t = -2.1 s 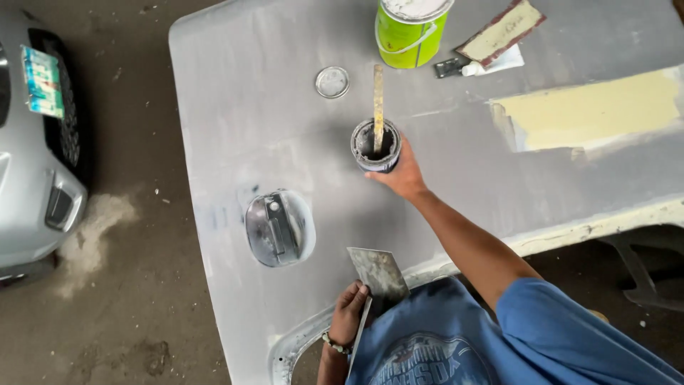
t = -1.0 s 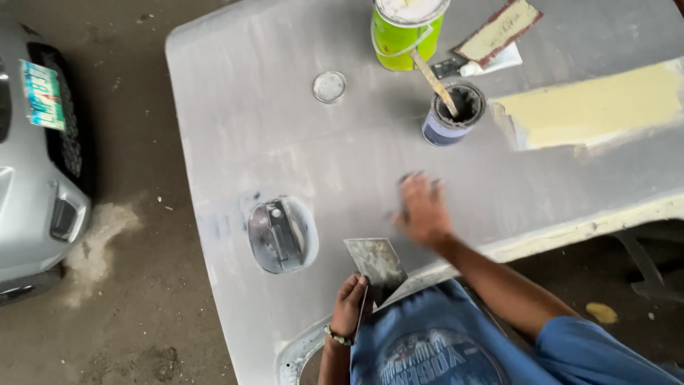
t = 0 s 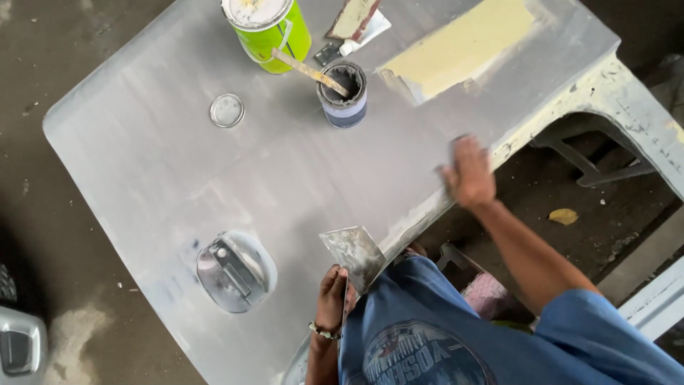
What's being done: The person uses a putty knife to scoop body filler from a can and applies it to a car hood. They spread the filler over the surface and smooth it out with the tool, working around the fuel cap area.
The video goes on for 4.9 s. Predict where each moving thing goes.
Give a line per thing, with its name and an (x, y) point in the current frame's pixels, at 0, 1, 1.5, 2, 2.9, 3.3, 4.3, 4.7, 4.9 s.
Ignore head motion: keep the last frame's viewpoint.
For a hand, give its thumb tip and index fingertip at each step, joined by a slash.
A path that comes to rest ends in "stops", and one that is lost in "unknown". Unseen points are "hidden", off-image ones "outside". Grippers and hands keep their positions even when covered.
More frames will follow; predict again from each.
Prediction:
metal putty scraper: (354, 253) (462, 174) (433, 191) (451, 180) (375, 246) (373, 248) (379, 231) (342, 270) (353, 272)
metal putty scraper: (344, 305) (382, 299) (375, 275) (370, 285) (345, 306) (340, 310) (336, 323) (346, 337) (349, 327)
left hand: (345, 270)/(345, 282) (375, 262)/(382, 260) (364, 245)/(367, 249) (355, 255)/(360, 258) (326, 274)/(334, 274) (322, 281)/(329, 277) (312, 297)/(325, 298) (323, 306)/(324, 294) (323, 284)/(326, 277)
right hand: (434, 168)/(452, 140) (465, 172)/(470, 166) (435, 190)/(447, 176) (454, 177)/(465, 170) (384, 242)/(390, 220) (378, 243)/(390, 226) (374, 235)/(385, 216) (346, 266)/(353, 240) (355, 266)/(360, 247)

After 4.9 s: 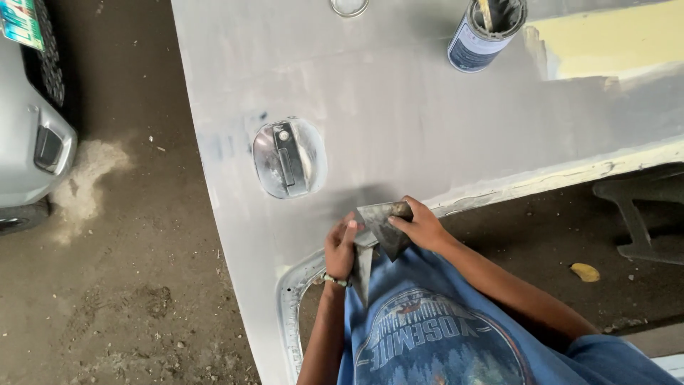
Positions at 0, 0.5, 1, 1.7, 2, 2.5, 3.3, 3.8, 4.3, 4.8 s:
metal putty scraper: (385, 225) (424, 199) (443, 208) (389, 221) (359, 234) (359, 214) (369, 196) (362, 194) (364, 183) (377, 182)
metal putty scraper: (362, 272) (410, 268) (431, 277) (380, 291) (351, 302) (366, 282) (415, 209) (385, 186) (369, 197) (375, 201)
left hand: (354, 224)/(357, 219) (412, 227)/(413, 231) (438, 239)/(429, 242) (381, 248)/(381, 253) (347, 255)/(348, 264) (358, 237)/(355, 243) (356, 197)/(354, 201) (365, 201)/(364, 204) (361, 199)/(361, 196) (363, 200)/(368, 202)
right hand: (391, 219)/(400, 205) (433, 194)/(438, 191) (490, 185)/(487, 178) (441, 203)/(448, 170) (398, 201)/(420, 164) (365, 286)/(362, 272) (421, 188)/(427, 177) (376, 214)/(394, 157) (368, 219)/(369, 179) (369, 208)/(357, 180)

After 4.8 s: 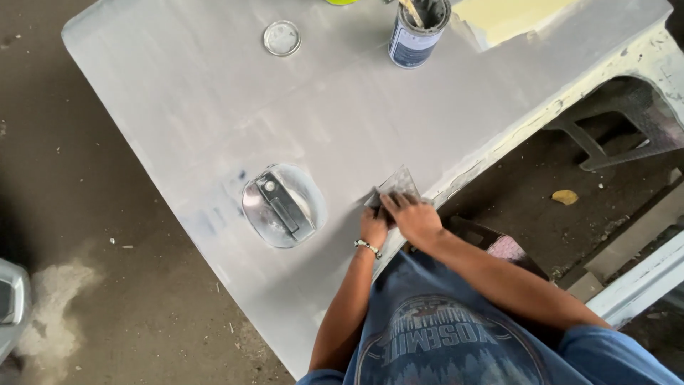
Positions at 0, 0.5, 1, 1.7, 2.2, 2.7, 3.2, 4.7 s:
metal putty scraper: (409, 204) (403, 209) (403, 203) (405, 198) (409, 194) (407, 185) stops
left hand: (387, 208)/(390, 209) (388, 205)/(388, 207) (385, 200)/(386, 205) (384, 186)/(386, 200) (381, 190)/(379, 200) (384, 189)/(379, 202) (385, 186)/(382, 202) (388, 186)/(388, 200)
right hand: (406, 213)/(385, 190) (403, 217)/(382, 193) (396, 216)/(387, 189) (393, 214)/(390, 179) (392, 207)/(397, 174) (407, 190)/(406, 163) stops

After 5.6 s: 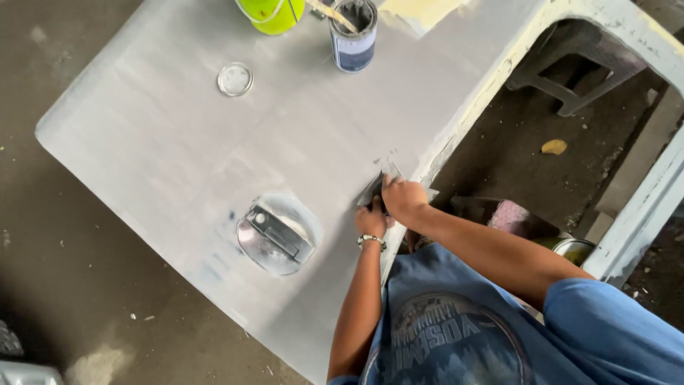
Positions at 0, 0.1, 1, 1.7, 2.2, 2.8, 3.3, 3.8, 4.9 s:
metal putty scraper: (374, 188) (371, 192) (372, 192) (372, 185) (372, 197) (360, 195) (368, 196) (369, 211) (373, 207)
metal putty scraper: (405, 190) (400, 184) (404, 188) (399, 177) (399, 211) (386, 207) (386, 214) (386, 228) (388, 224)
left hand: (377, 191)/(383, 205) (376, 193)/(381, 206) (374, 192)/(380, 204) (377, 194)/(378, 208) (381, 209)/(367, 192) (370, 208)/(364, 204) (369, 210)/(358, 207) (372, 218)/(362, 217) (372, 217)/(361, 213)
right hand: (385, 195)/(390, 174) (392, 185)/(392, 169) (397, 191)/(390, 171) (402, 176)/(395, 152) (407, 214)/(391, 191) (410, 209)/(392, 183) (396, 221)/(386, 200) (398, 233)/(391, 210) (402, 226)/(396, 201)

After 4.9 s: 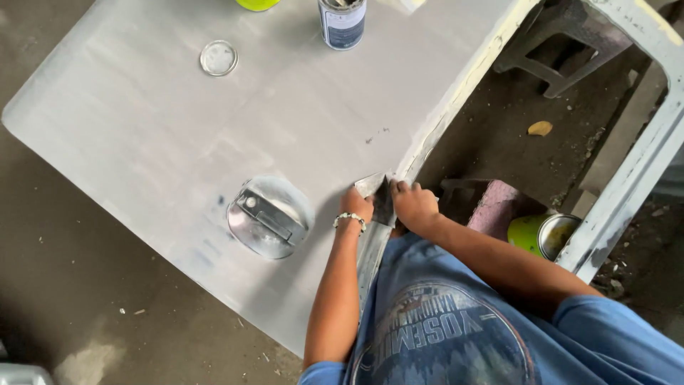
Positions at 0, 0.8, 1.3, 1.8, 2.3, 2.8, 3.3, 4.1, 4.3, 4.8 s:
right hand: (401, 205)/(395, 179) (402, 196)/(399, 181) (396, 207)/(392, 195) (396, 208)/(389, 191) (396, 215)/(392, 203) (397, 201)/(394, 187) (396, 199)/(392, 182) (392, 201)/(389, 187) (397, 198)/(393, 183) (390, 202)/(388, 189)

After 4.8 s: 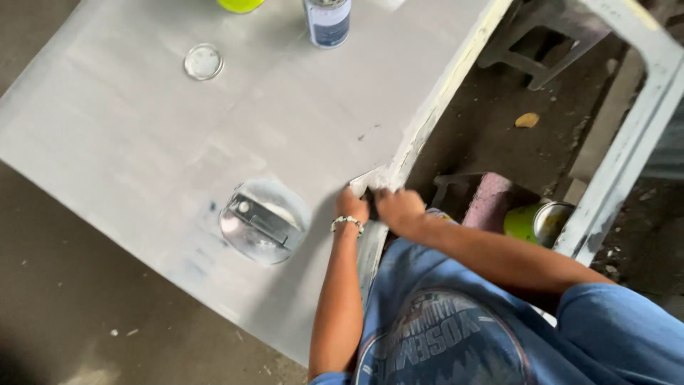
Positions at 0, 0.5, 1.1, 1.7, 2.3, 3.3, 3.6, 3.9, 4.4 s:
metal putty scraper: (366, 183) (365, 185) (364, 186) (372, 187) (381, 191) (375, 195) (363, 203) (368, 202) (365, 195)
metal putty scraper: (375, 204) (380, 198) (374, 202) (394, 185) (400, 212) (392, 217) (390, 218) (409, 211) (397, 205)
left hand: (366, 195)/(358, 189) (368, 190)/(359, 186) (368, 194)/(361, 189) (370, 196)/(360, 193) (380, 204)/(382, 215) (385, 214)/(400, 208) (361, 222)/(387, 215) (379, 219)/(386, 221) (379, 213)/(381, 218)
right hand: (387, 205)/(384, 193) (395, 197)/(394, 186) (383, 205)/(379, 192) (408, 186)/(407, 173) (417, 223)/(407, 206) (403, 231)/(383, 214) (402, 231)/(383, 203) (405, 229)/(386, 210) (405, 207)/(395, 192)

